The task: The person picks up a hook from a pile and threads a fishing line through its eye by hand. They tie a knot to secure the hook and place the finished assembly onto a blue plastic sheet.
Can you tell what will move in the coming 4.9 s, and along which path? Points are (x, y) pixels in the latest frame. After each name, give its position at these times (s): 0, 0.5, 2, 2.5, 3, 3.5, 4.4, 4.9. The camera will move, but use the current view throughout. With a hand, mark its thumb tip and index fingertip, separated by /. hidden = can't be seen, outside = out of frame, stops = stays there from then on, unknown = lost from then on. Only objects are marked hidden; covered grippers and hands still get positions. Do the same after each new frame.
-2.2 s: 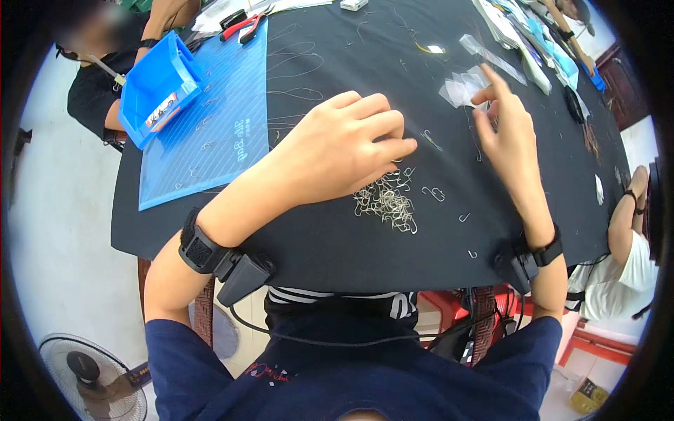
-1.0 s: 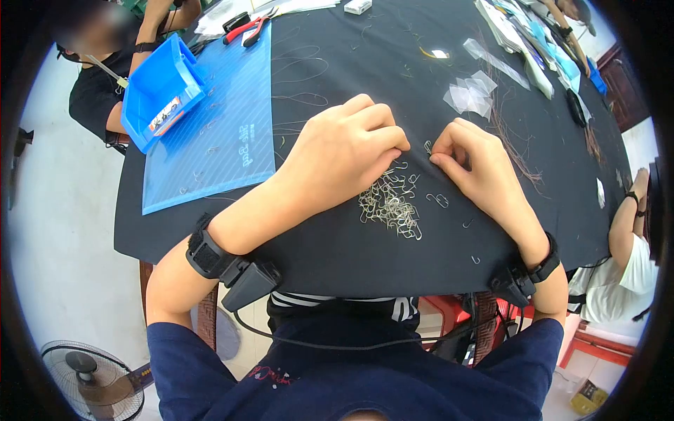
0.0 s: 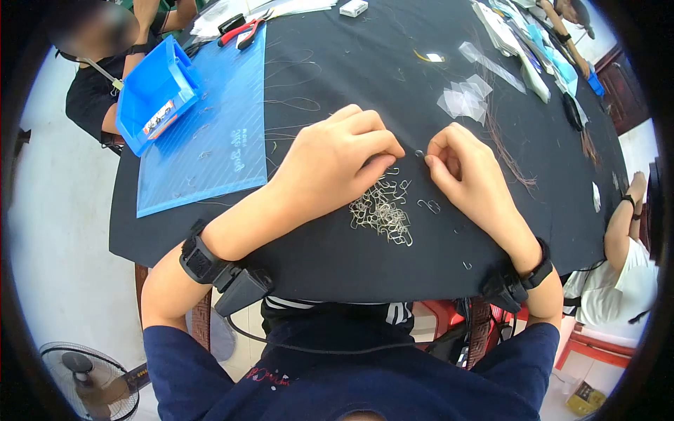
small fishing hook with yellowish thread: (423, 155) (413, 154) (418, 158) (419, 168) (425, 161) (428, 172) (431, 166) (426, 176)
left hand: (385, 159)/(396, 151) (386, 153)/(394, 140) (400, 153)/(397, 152) (410, 172)/(394, 175) (425, 160)/(405, 180) (427, 176)/(403, 182) (431, 155)/(408, 188) (423, 183)/(403, 184)
right hand: (433, 163)/(437, 152) (425, 165)/(424, 146) (423, 162)/(421, 164) (431, 174)/(431, 167) (435, 164)/(437, 155) (432, 181)/(438, 172) (438, 168)/(440, 158) (429, 186)/(432, 177)

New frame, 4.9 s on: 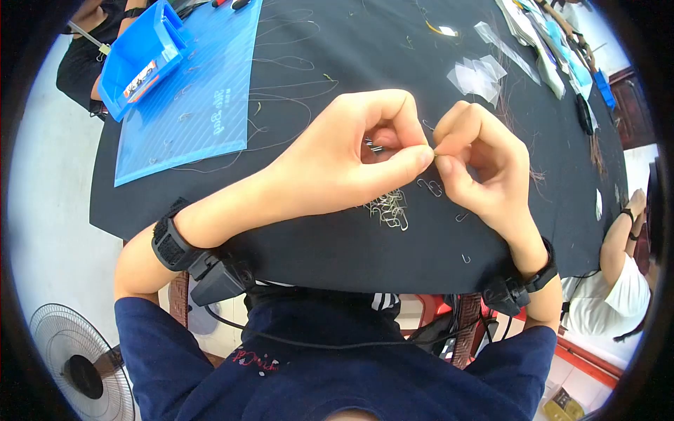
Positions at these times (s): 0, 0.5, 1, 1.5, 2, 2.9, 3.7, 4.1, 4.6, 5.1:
small fishing hook with yellowish thread: (434, 152) (441, 138) (439, 141) (438, 129) (441, 132) (452, 132) (457, 134) (468, 135) (428, 155) (397, 171)
left hand: (428, 160)/(404, 158) (420, 143)/(414, 130) (417, 139)/(423, 133) (411, 126)/(417, 120) (409, 126)/(422, 122) (426, 133)/(427, 118) (426, 132)/(432, 120) (437, 139)/(439, 125) (376, 219)/(385, 213) (360, 79)/outside
right hand: (435, 164)/(439, 154) (444, 148)/(450, 145) (442, 151)/(448, 144) (445, 130)/(443, 126) (446, 133)/(435, 134) (465, 127)/(442, 145) (465, 130)/(439, 139) (484, 120)/(445, 132) (508, 115)/(482, 118) (416, 169)/(410, 159)

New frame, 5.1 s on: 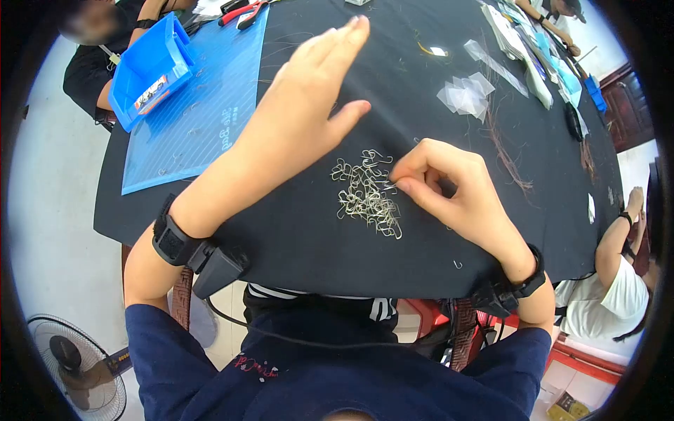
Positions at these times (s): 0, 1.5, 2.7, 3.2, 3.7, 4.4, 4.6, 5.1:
small fishing hook with yellowish thread: (391, 184) (428, 156) (423, 156) (417, 165) (424, 166) (426, 140) (427, 145) (425, 158)
left hand: (357, 101)/(371, 23) (407, 172)/(416, 144) (414, 167)/(399, 167) (403, 162)/(392, 155) (413, 176)/(397, 173) (406, 146)/(408, 139) (412, 148)/(411, 139) (425, 173)/(408, 174)
right hand: (407, 182)/(402, 173) (432, 154)/(429, 151) (433, 162)/(440, 151) (425, 161)/(421, 167) (429, 176)/(438, 169) (437, 142)/(430, 148) (434, 148)/(428, 150) (430, 166)/(438, 158)

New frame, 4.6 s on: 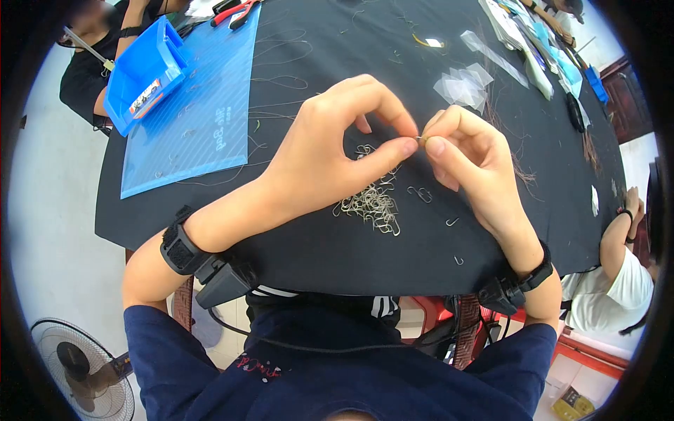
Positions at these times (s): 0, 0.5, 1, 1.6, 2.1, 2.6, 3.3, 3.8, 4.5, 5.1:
small fishing hook with yellowish thread: (420, 138) (419, 152) (416, 142) (426, 149) (443, 158) (440, 147) (440, 167) (416, 160) hidden hidden
left hand: (405, 141)/(404, 133) (419, 167)/(402, 168) (399, 151)/(389, 146) (403, 151)/(407, 139) (419, 169)/(420, 156) (409, 153)/(419, 132) (424, 162)/(425, 150) (397, 156)/(404, 147) (378, 155)/(379, 149) (399, 160)/(368, 175)
right hand: (428, 141)/(422, 143) (426, 160)/(433, 151) (423, 146)/(419, 143) (435, 150)/(424, 153) (451, 157)/(428, 151) (448, 144)/(428, 148) (446, 166)/(419, 168) (418, 167)/(406, 166) (492, 88)/(492, 65) (421, 146)/(414, 132)

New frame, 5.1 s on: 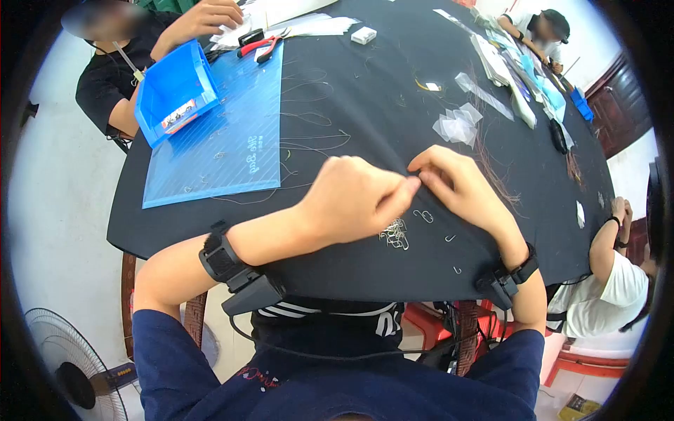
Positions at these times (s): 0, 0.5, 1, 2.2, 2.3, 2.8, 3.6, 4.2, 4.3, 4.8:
left hand: (411, 186)/(386, 198) (417, 271)/(386, 266) (389, 310)/(357, 293) (371, 200)/(375, 191) (366, 211)/(375, 197) (373, 186)/(382, 183) (356, 185)/(358, 178) (373, 167)/(373, 164) (373, 177)/(375, 169) (373, 176)/(374, 170)
right hand: (425, 176)/(419, 165) (423, 169)/(415, 167) (495, 158)/(501, 154) (601, 104)/(594, 90) (577, 99)/(571, 90) (433, 133)/(434, 143) (423, 137)/(424, 142) (395, 181)/(397, 176) (396, 175)/(399, 171) (392, 181)/(393, 174)

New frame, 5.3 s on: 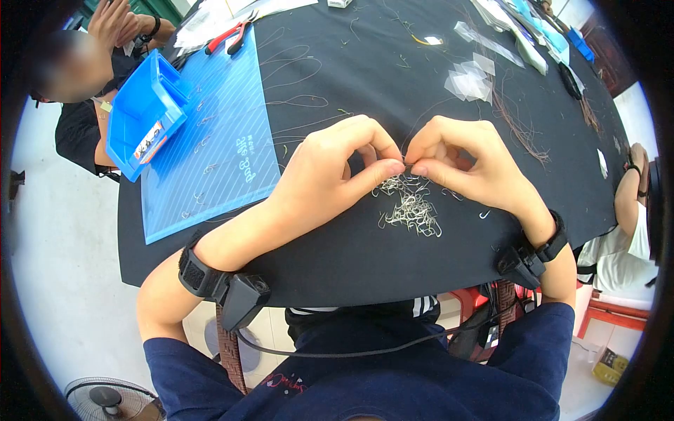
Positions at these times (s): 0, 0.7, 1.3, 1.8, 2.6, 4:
thin brown fishing line: (414, 122) (409, 122) (409, 157) (406, 156) (408, 158) (402, 151)
silver fishing hook: (408, 167) (410, 168) (410, 166) (410, 159) (410, 162) (415, 148)
left hand: (395, 168)/(386, 157) (391, 173)/(390, 142) (386, 163)/(390, 154) (392, 166)/(381, 160) (403, 168)/(395, 164) (383, 159)/(367, 162)
right hand: (415, 169)/(416, 158) (416, 164)/(418, 160) (414, 168)/(414, 160) (420, 162)/(417, 148) (421, 160)/(419, 152) (426, 148)/(428, 139)

